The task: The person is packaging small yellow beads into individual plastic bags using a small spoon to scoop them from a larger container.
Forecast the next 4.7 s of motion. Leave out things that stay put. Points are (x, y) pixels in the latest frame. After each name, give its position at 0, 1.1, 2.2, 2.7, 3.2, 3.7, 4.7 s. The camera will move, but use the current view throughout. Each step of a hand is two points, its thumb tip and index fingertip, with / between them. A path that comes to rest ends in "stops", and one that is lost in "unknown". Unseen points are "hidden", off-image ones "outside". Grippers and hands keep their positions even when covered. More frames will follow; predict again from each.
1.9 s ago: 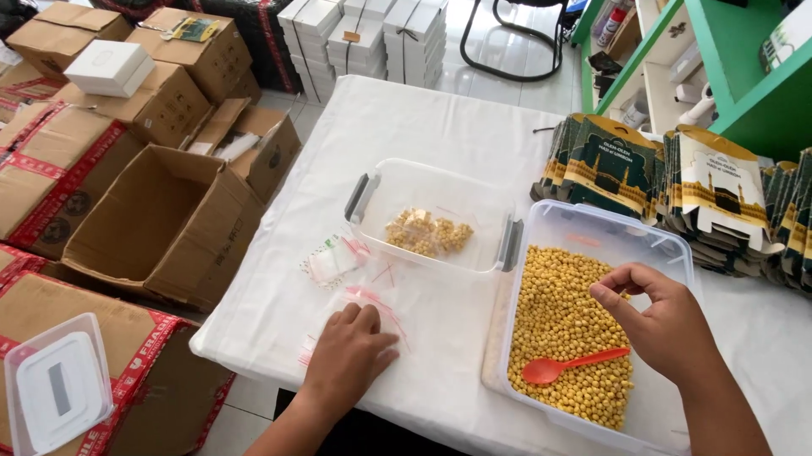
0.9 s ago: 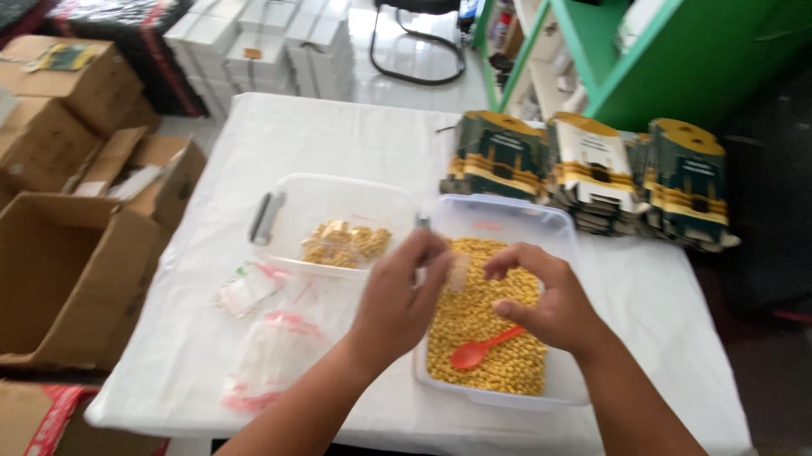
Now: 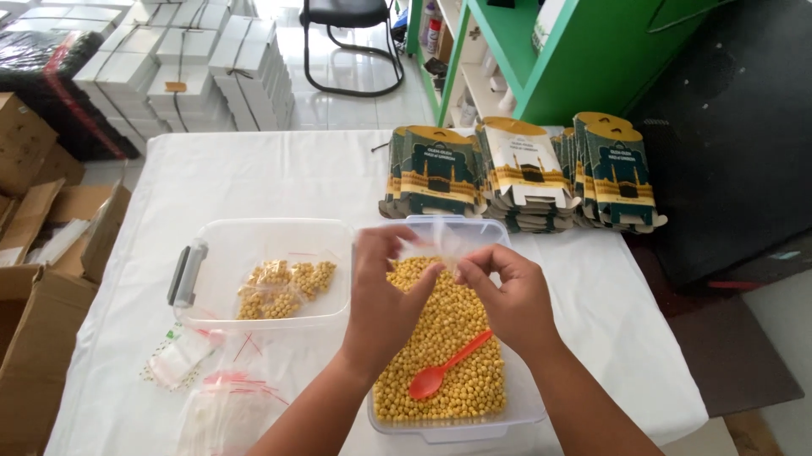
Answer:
red plastic spoon: (447, 366) (447, 366) (447, 366) (447, 366) (450, 371) (435, 371) (496, 301)
small clear zip bag: (441, 248) (452, 277) (459, 277) (454, 278) (437, 270) (437, 272) (441, 280)
left hand: (441, 264)/(412, 237) (451, 283)/(443, 289) (458, 299)/(466, 268) (455, 291)/(463, 268) (461, 281)/(446, 253) (452, 282)/(448, 253) (452, 296)/(451, 262)
right hand: (459, 261)/(458, 277) (458, 274)/(460, 283) (452, 273)/(468, 289) (451, 272)/(461, 275) (473, 353)/(472, 361) (449, 363)/(463, 373) (511, 297)/(503, 302)

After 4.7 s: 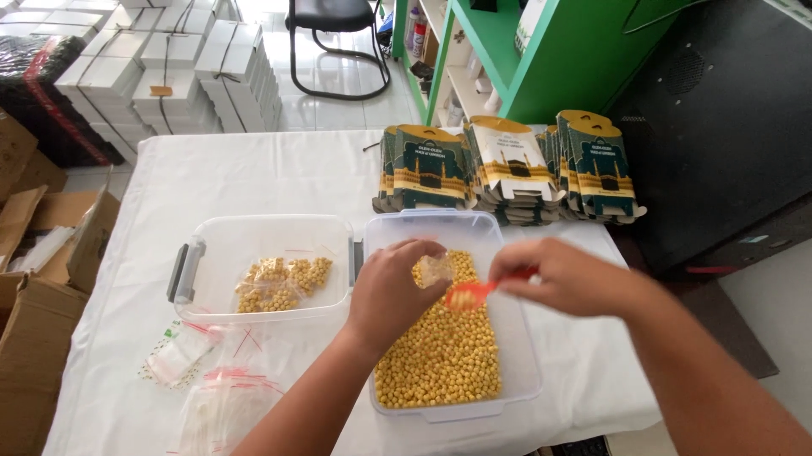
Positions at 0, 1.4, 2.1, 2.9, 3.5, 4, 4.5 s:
red plastic spoon: (486, 288) (462, 322) (491, 260) (464, 308) (443, 357) (505, 261) (489, 240)
left hand: (444, 284)/(442, 252) (447, 283)/(438, 249) (457, 297)/(446, 266) (444, 263)/(437, 239) (443, 266)/(436, 244) (449, 284)/(441, 255) (446, 285)/(439, 256)
right hand: (500, 282)/(493, 288) (476, 325)/(469, 319) (504, 251)/(509, 262) (479, 298)/(478, 303) (456, 356)/(451, 356) (518, 257)/(514, 263) (511, 230)/(516, 246)

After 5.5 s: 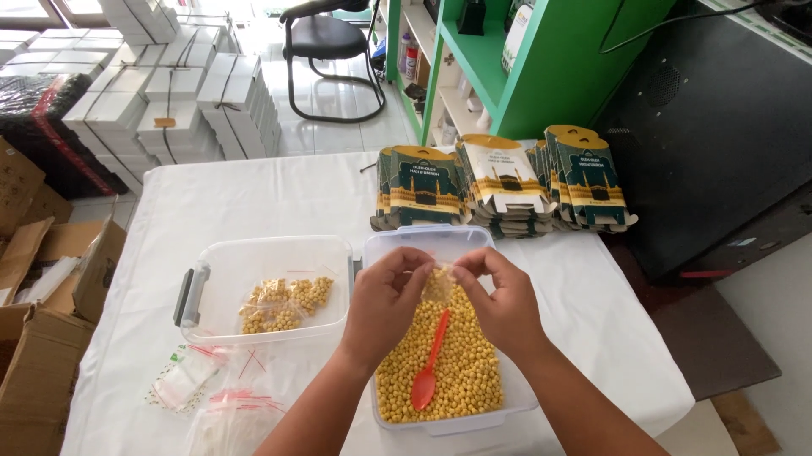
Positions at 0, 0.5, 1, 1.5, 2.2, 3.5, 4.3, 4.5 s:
small clear zip bag: (439, 284) (439, 286) (440, 289) (435, 277) (278, 289) stops
small clear zip bag: hidden hidden hidden hidden hidden (382, 330) (435, 283) (436, 273)
left hand: (429, 267)/(435, 262) (434, 271)/(438, 271) (436, 280)/(441, 279) (430, 271)/(428, 267) (243, 309)/(249, 316) (374, 335)/(374, 291) (439, 292)/(447, 264) (441, 294)/(434, 265)
right hand: (453, 269)/(453, 270) (447, 275)/(451, 279) (443, 279)/(447, 284) (444, 272)/(450, 265) (440, 287)/(442, 285) (436, 292)/(423, 299) (437, 282)/(445, 292) (435, 279)/(444, 289)

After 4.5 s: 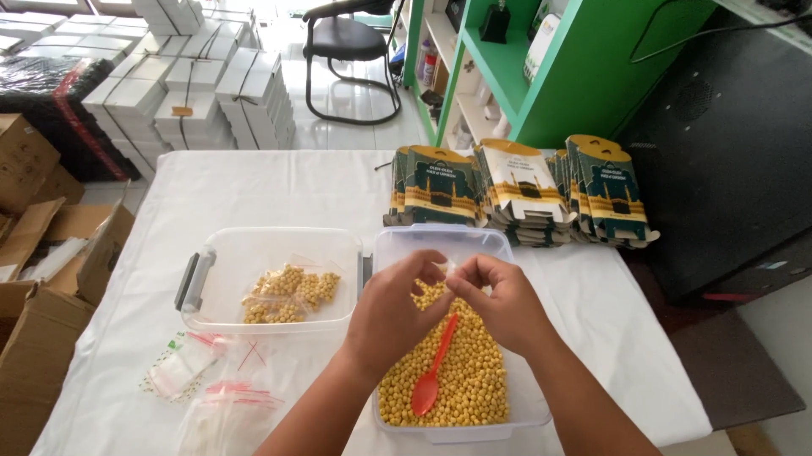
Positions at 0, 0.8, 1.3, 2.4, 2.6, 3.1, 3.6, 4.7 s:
red plastic spoon: (434, 369) (434, 369) (434, 369) (436, 372) (438, 377) (435, 387) (496, 309) (449, 390)
small clear zip bag: (448, 272) (443, 279) (446, 287) (445, 280) (449, 285) (442, 283) stops
left hand: (453, 295)/(447, 264) (436, 283)/(433, 291) (450, 303)/(462, 264) (457, 291)/(447, 265) (459, 288)/(444, 265) (463, 296)/(449, 264) (459, 302)/(450, 275) (453, 293)/(446, 269)
right hand: (447, 279)/(456, 291) (443, 283)/(451, 295) (449, 281)/(449, 280) (450, 344)/(451, 344) (449, 350)/(449, 350) (446, 379)/(447, 383) (510, 301)/(504, 307) (460, 377)/(471, 385)

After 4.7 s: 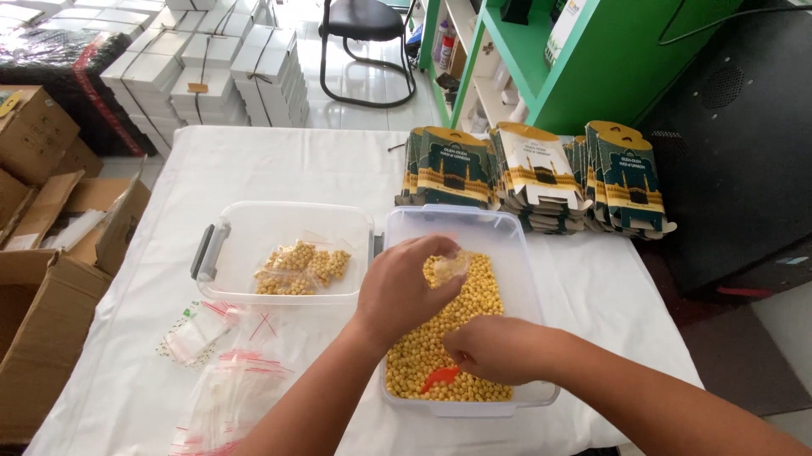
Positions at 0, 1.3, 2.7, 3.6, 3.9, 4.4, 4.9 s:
red plastic spoon: (453, 371) (510, 289) (466, 361) (498, 253) (493, 248) (427, 344) (471, 325)
left hand: (461, 274)/(456, 251) (464, 285)/(451, 260) (457, 273)/(448, 257) (461, 290)/(449, 266) (455, 283)/(445, 263) (451, 268)/(439, 248) (462, 273)/(444, 254)
right hand: (464, 359)/(475, 366) (521, 284)/(520, 293) (479, 350)/(488, 356) (500, 250)/(519, 264) (504, 244)/(518, 253) (459, 339)/(455, 333) (481, 318)/(488, 322)

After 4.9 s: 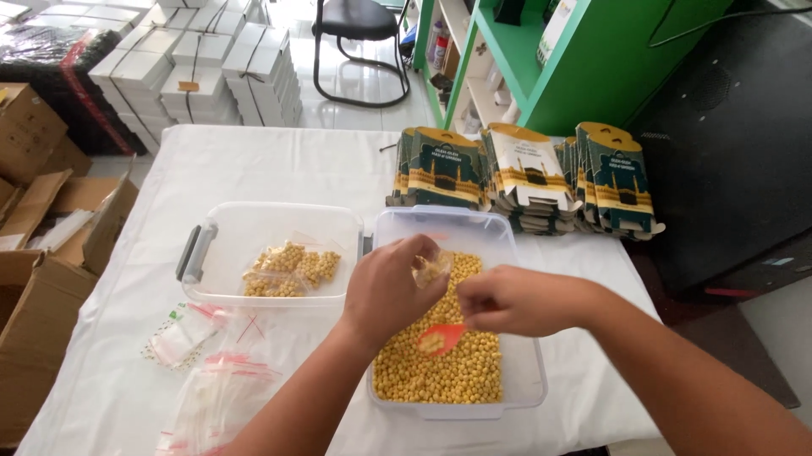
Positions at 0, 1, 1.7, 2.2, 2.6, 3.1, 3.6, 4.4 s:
red plastic spoon: (459, 329) (489, 242) (474, 238) (470, 239) (464, 240) (469, 239) (474, 236) (475, 234)
small clear zip bag: (430, 269) (427, 261) (429, 270) (436, 266) (434, 267) (431, 269) (328, 240) (295, 255)
left hand: (451, 276)/(434, 257) (445, 267)/(427, 252) (438, 249)/(431, 248) (435, 252)/(436, 252) (439, 254)/(439, 254) (430, 250)/(430, 255) (327, 217)/(326, 216) (229, 439)/(235, 440)
right hand: (470, 321)/(477, 325) (492, 265)/(515, 259) (443, 264)/(444, 254) (453, 253)/(451, 255) (442, 255)/(447, 257) (447, 254)/(452, 258) (446, 254)/(453, 246) (451, 254)/(454, 256)

